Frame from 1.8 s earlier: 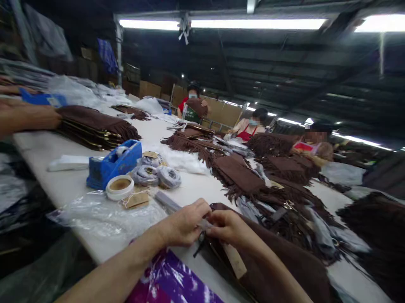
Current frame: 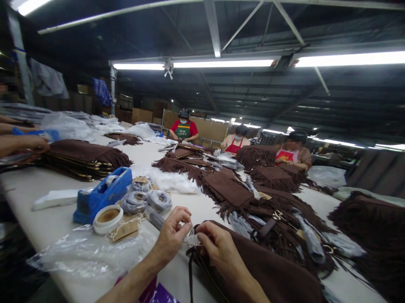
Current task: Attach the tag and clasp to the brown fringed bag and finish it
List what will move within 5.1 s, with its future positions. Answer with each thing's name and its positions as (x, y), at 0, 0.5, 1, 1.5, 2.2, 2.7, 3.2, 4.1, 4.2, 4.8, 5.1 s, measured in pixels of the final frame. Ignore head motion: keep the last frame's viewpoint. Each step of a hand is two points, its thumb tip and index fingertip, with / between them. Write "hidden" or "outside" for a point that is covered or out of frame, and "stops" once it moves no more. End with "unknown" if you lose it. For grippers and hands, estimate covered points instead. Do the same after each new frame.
brown fringed bag: (266, 269) (263, 263) (268, 264) (269, 266) (271, 268) (273, 271) (270, 271) (267, 266) (267, 265) (295, 298) (291, 299)
brown paper tag with string: (197, 244) (195, 235) (195, 239) (194, 235) (194, 236) (196, 237) (211, 255) (201, 234) (190, 222) (195, 234) (198, 241)
left hand: (191, 223)/(190, 228) (192, 231)/(197, 231) (192, 229)/(191, 236) (197, 232)/(195, 234) (195, 234)/(192, 239) (193, 240)/(191, 239) (192, 232)/(187, 231) (198, 238)/(194, 231) (192, 223)/(187, 222) (200, 267)/(215, 247) (169, 277)/(187, 245)
right hand: (199, 235)/(197, 239) (196, 230)/(197, 241) (194, 231)/(199, 245) (195, 230)/(199, 244) (197, 235)/(199, 247) (198, 234)/(198, 244) (214, 262)/(209, 255) (212, 228)/(207, 234) (213, 234)/(210, 244) (227, 278)/(219, 279) outside

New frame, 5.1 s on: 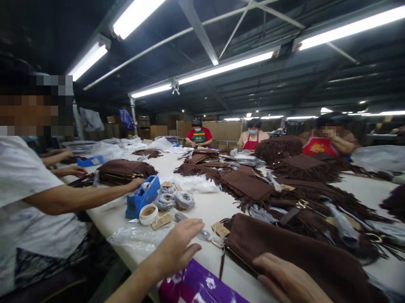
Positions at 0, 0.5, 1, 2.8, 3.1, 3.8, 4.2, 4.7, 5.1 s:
brown fringed bag: (294, 257) (273, 250) (273, 250) (317, 272) (330, 274) (297, 268) (290, 263) (287, 261) (287, 258)
left hand: (198, 247)/(208, 226) (170, 246)/(175, 226) (173, 243)/(178, 230) (261, 251)/(260, 257) (273, 246)/(266, 257) (267, 233)/(260, 241) (262, 232)/(257, 237) (259, 234)/(257, 236) unknown
right hand: (259, 279)/(252, 276) (185, 240)/(179, 244) (176, 241)/(177, 240) unknown

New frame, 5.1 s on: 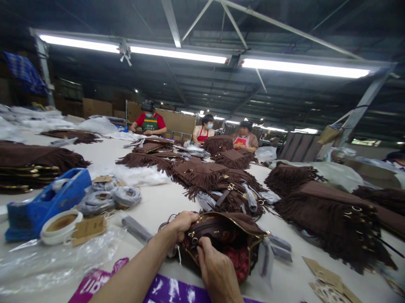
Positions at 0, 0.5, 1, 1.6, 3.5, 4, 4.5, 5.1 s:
brown fringed bag: (223, 240) (224, 239) (222, 240) (228, 235) hidden hidden (243, 238) (240, 236)
wrapped coiled strap with metal clasp: (270, 197) (270, 197) (270, 197) (270, 197) (270, 197) (268, 190) (199, 207) (196, 206)
right hand: (201, 247)/(197, 247) (205, 255)/(200, 263) (200, 248)/(198, 253) (205, 241)/(202, 242) unknown

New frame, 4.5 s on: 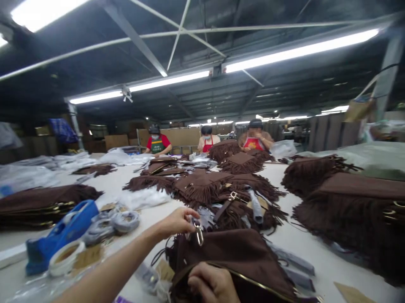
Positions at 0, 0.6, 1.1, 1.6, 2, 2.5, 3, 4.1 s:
brown fringed bag: (234, 261) (228, 258) (232, 259) (230, 263) (224, 262) (226, 264) (226, 265) (219, 274)
wrapped coiled strap with metal clasp: (194, 226) (190, 224) (195, 231) (196, 236) (193, 251) (179, 238) (179, 238) (185, 249)
left hand: (194, 230)/(200, 220) (184, 227)/(188, 229) (190, 233)/(192, 240) (195, 235)/(195, 245) (195, 236)/(196, 245) (199, 254)/(196, 270) (197, 258)/(193, 271) (185, 233)/(188, 237)
right hand: (188, 279)/(189, 293) (189, 252)/(194, 268) (188, 250)/(195, 267) (189, 258)/(196, 261) (199, 266)/(200, 261) (203, 251)/(203, 253) (199, 254)/(200, 260) (208, 240)/(205, 244)

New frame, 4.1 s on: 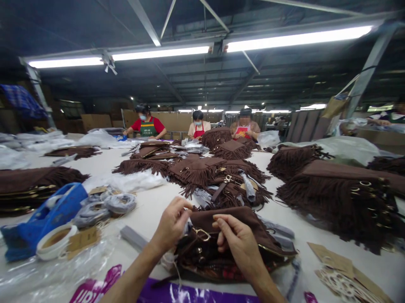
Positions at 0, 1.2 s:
brown fringed bag: (225, 244) (229, 236)
wrapped coiled strap with metal clasp: (187, 226) (225, 275)
left hand: (190, 212)/(193, 214) (207, 240)/(207, 251)
right hand: (215, 216)/(209, 220) (243, 281)/(230, 280)

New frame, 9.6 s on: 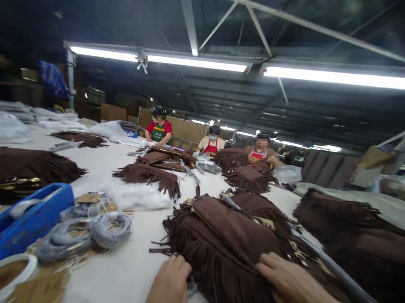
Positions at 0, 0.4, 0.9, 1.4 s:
brown fringed bag: (228, 236) (258, 279) (258, 280) outside
pile of brown fringed bags: (218, 265) outside hidden hidden
left hand: (185, 285)/(192, 282) (194, 293)/(192, 295) (213, 251)/(212, 231) outside
right hand: (280, 283)/(262, 279) outside outside outside

